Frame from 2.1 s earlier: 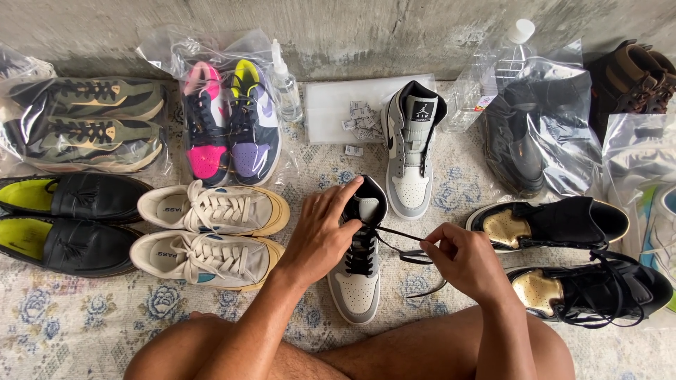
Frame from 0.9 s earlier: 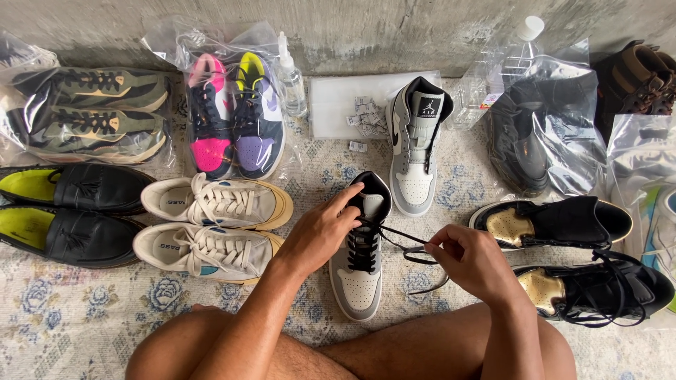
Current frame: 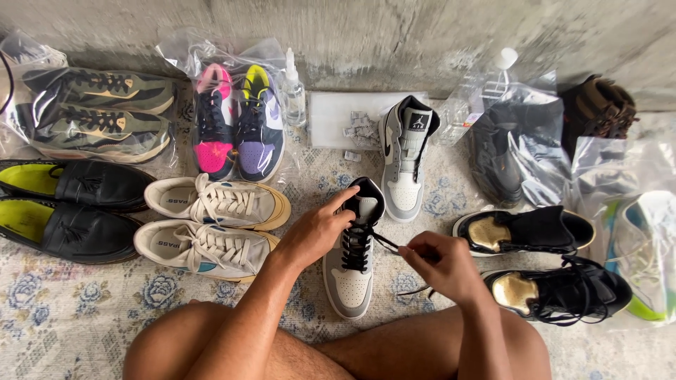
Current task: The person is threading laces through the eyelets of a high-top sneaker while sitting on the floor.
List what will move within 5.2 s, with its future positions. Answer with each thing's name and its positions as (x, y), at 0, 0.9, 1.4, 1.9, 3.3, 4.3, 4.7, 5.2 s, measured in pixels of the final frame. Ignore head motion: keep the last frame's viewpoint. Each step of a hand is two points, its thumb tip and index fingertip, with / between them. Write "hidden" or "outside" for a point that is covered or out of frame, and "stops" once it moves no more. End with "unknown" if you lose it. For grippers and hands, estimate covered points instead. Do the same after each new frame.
black shoelace: (378, 243) (363, 259) (365, 247) (364, 245) (364, 284) (364, 247) (359, 248) (360, 253)
left hand: (346, 221)/(350, 220) (331, 253)/(333, 259) (330, 266)/(330, 271) (341, 275)/(353, 273) (311, 289)/(313, 303) (332, 291)/(329, 288) (324, 278)/(317, 264) (349, 245)/(332, 231)
right hand: (407, 255)/(407, 256) (342, 312)/(339, 309) (377, 251)/(380, 253) (365, 259)/(365, 261) (425, 338)/(425, 369) (374, 277)/(381, 284) (382, 253)/(380, 235) (364, 203)/(367, 199)

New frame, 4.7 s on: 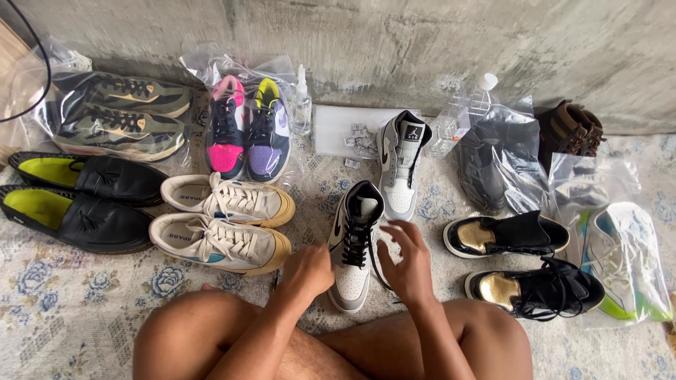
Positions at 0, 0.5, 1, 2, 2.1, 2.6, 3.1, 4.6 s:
left hand: (328, 267)/(321, 255) (354, 234)/(338, 222) (350, 225)/(344, 216) (350, 228)/(345, 217) (352, 228)/(345, 216) (357, 234)/(339, 220) (352, 245)/(345, 231) (342, 215)/(365, 196)
right hand: (383, 240)/(382, 226) (364, 203)/(367, 200) (367, 202)/(366, 201) (370, 204)/(372, 209) (370, 204)/(373, 209) (368, 205)/(370, 210) (364, 205)/(364, 209) (379, 229)/(363, 205)

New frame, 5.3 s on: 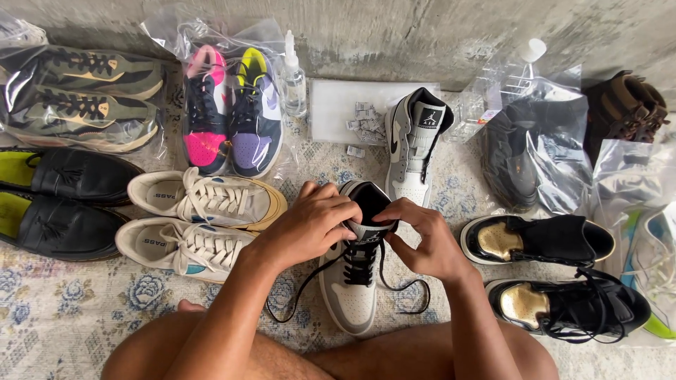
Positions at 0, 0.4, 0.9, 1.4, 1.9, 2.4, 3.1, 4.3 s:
grey and white high-top sneaker: (354, 260) (351, 267) (354, 268) (354, 269) (354, 269) (353, 268) (353, 266) (347, 178)
black shoelace: (361, 265) (361, 265) (361, 265) (361, 265) (361, 265) (361, 265) (361, 265) (360, 210)
left hand: (355, 234)/(353, 225) (350, 209)/(345, 209) (348, 213)/(337, 197) (339, 213)/(342, 210) (338, 223)/(348, 220) (340, 215)/(353, 211) (339, 186)/(346, 186) (342, 187)/(327, 164)
right hand: (386, 235)/(374, 220) (364, 209)/(362, 199) (362, 211)/(362, 193) (377, 213)/(368, 211) (369, 217)/(357, 215) (372, 214)/(359, 212) (373, 209)/(365, 193) (375, 205)/(367, 207)

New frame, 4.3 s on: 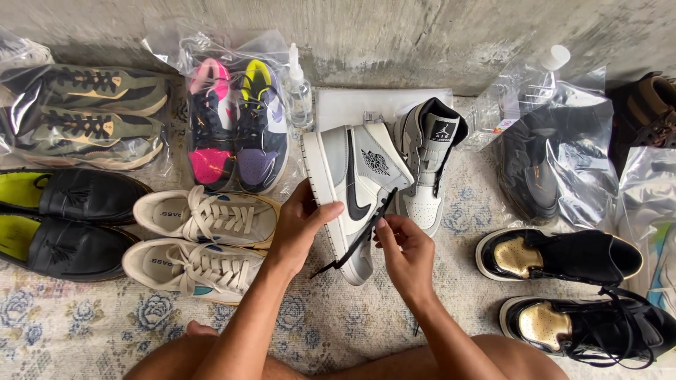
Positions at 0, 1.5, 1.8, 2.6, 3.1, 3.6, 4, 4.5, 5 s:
grey and white high-top sneaker: (354, 195) (306, 182) (321, 195) (373, 262) (358, 246) (396, 230) (410, 194) (347, 223) (343, 222)
black shoelace: (368, 229) (339, 203) (340, 213) (334, 308) stops
left hand: (348, 206)/(334, 180) (252, 174)/(277, 160) (262, 179)/(292, 169) (370, 261)/(384, 218) (417, 269)/(420, 215) (334, 201)/(323, 173) (254, 185)/(291, 166) (335, 209)/(322, 195) (300, 190)/(334, 194)
right hand: (384, 221)/(376, 222) (327, 300)/(318, 319) (312, 312)/(297, 292) (429, 274)/(416, 190) (411, 230)/(413, 185) (445, 208)/(450, 185) (494, 206)/(473, 182) (379, 243)/(422, 197) (374, 274)/(380, 215)

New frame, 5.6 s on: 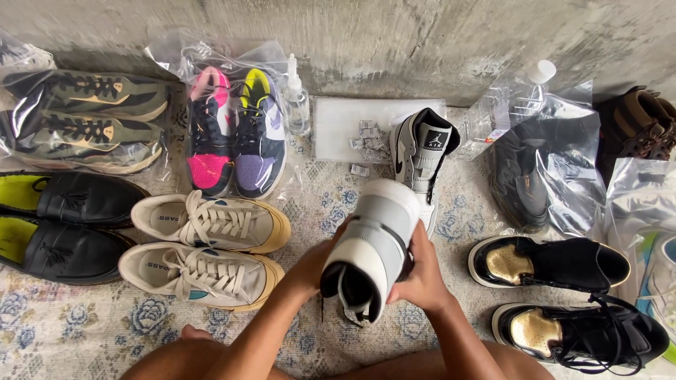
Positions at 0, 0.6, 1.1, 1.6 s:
grey and white high-top sneaker: (370, 248) (344, 242) (310, 225) (323, 222)
left hand: (361, 230)/(358, 223) (347, 227)/(345, 206) (310, 207)/(302, 193) (305, 205)/(296, 183)
right hand: (382, 304)/(391, 210) (364, 274)/(382, 190) (344, 269)/(357, 216) (368, 269)/(376, 222)

